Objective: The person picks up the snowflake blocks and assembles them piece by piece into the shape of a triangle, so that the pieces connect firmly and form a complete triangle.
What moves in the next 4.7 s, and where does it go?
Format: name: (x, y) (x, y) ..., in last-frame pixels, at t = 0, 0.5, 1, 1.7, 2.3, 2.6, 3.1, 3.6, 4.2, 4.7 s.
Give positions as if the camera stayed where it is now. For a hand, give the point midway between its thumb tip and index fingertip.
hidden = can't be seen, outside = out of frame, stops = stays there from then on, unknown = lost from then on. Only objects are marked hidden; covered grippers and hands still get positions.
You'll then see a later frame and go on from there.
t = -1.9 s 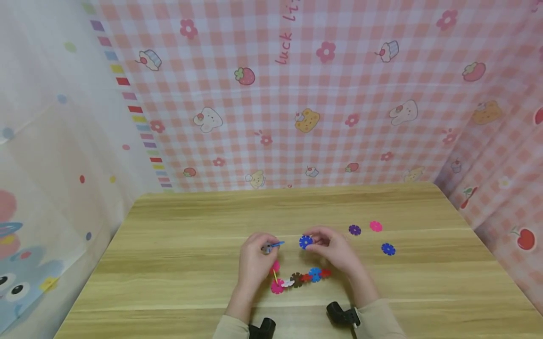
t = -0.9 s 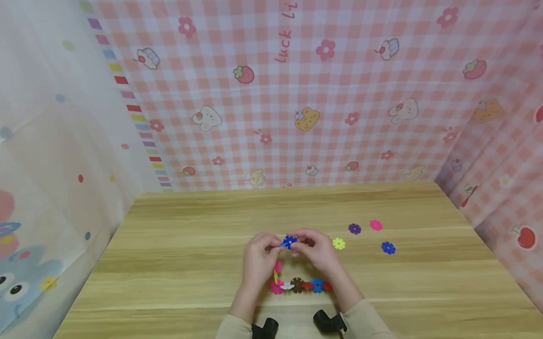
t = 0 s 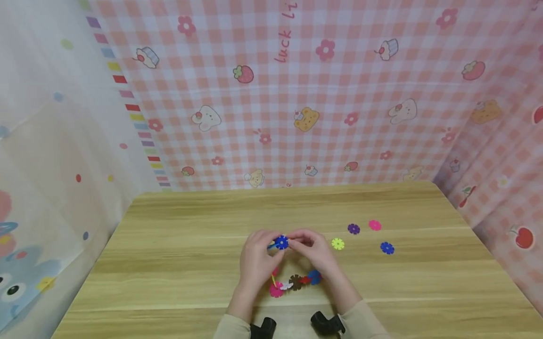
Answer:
yellow snowflake block: (338, 244) (338, 243) (338, 243) (339, 242) (308, 239) (296, 242) (293, 242) stops
right hand: (287, 236) (318, 232) (333, 236) (334, 238) (308, 235) (297, 239) (294, 239) (293, 239) (295, 238) (297, 236)

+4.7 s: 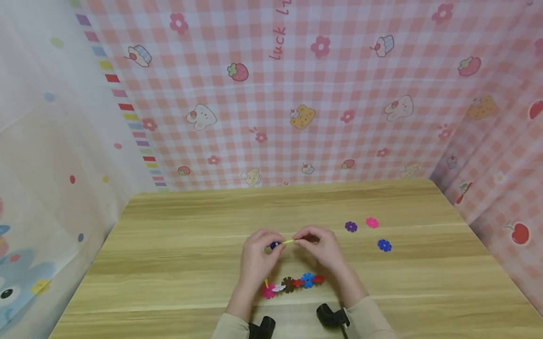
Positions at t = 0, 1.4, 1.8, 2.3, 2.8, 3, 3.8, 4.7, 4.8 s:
dark blue snowflake block: (275, 246) (275, 246) (274, 246) (274, 246) (275, 244) (274, 242) (279, 244) (287, 244) (287, 244)
purple snowflake block: (350, 227) (348, 228) (343, 236) (333, 245) (305, 244) (302, 242) stops
left hand: (283, 239) (284, 241) (283, 241) (284, 241) (285, 240) (284, 239) (289, 240) (299, 235) (300, 236)
right hand: (294, 235) (341, 224) (337, 233) (328, 237) (304, 237) (302, 235) stops

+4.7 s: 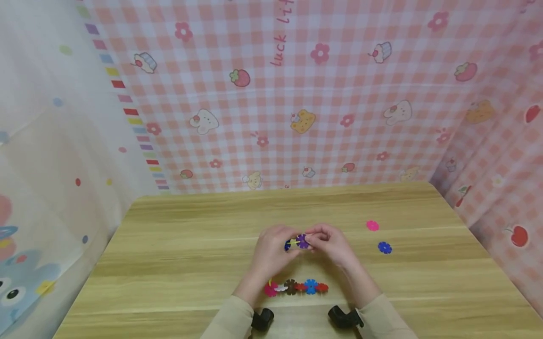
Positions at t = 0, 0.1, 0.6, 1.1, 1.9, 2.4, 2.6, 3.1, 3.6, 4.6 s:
pink snowflake block: (372, 225) (372, 225) (372, 225) (372, 225) (373, 226) (372, 227) (369, 227) (333, 237) (319, 240) (315, 242)
right hand: (304, 234) (304, 234) (320, 231) (364, 218) (366, 223) (365, 222) (363, 222) (329, 232) (315, 234) (310, 240)

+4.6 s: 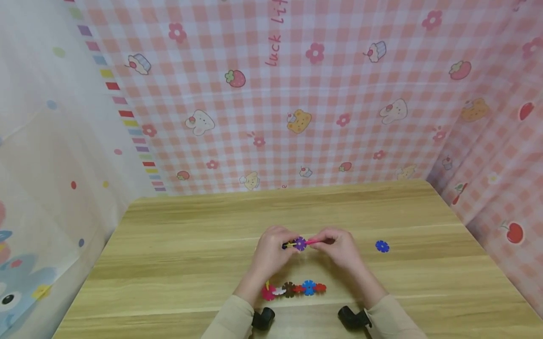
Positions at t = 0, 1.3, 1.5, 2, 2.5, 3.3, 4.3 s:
dark blue snowflake block: (382, 246) (382, 246) (382, 246) (382, 246) (382, 246) (382, 246) (364, 248)
right hand: (308, 240) (308, 237) (308, 239) (333, 231) (373, 234) (375, 242) (359, 241)

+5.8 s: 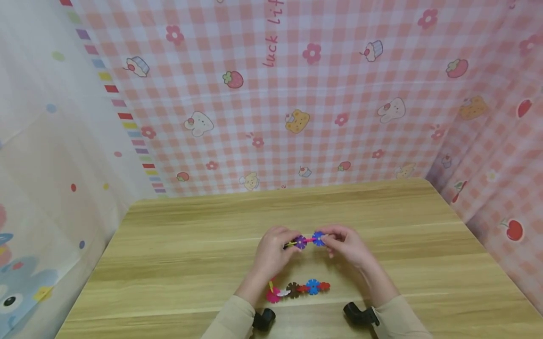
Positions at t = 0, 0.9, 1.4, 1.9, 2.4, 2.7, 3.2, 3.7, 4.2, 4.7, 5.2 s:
multicolored snowflake block chain: (274, 295) (276, 299) (273, 302) (273, 306) (274, 306) (273, 305) (273, 306) (276, 307) (296, 291) (309, 287) (311, 284)
dark blue snowflake block: (287, 246) (281, 246) (270, 256) (269, 256) (267, 257) (262, 257) (256, 260) (256, 265) (263, 263) (273, 264) (276, 264)
yellow snowflake block: (292, 243) (285, 243) (282, 247) (279, 251) (277, 251) (270, 251) (263, 251) (262, 255) (266, 252) (276, 253) (280, 253)
purple snowflake block: (300, 242) (292, 241) (287, 247) (286, 249) (285, 249) (278, 248) (269, 246) (269, 250) (271, 245) (279, 244) (284, 245)
dark blue snowflake block: (319, 238) (309, 234) (304, 238) (302, 237) (300, 237) (292, 234) (280, 230) (279, 234) (276, 225) (282, 225) (287, 226)
left hand: (300, 238) (292, 238) (296, 230) (295, 234) (294, 233) (287, 231) (277, 228) (275, 231) (272, 225) (278, 223) (283, 224)
right hand: (316, 233) (310, 232) (305, 234) (304, 235) (305, 235) (311, 241) (312, 263) (297, 262) (297, 242) (294, 236) (292, 236)

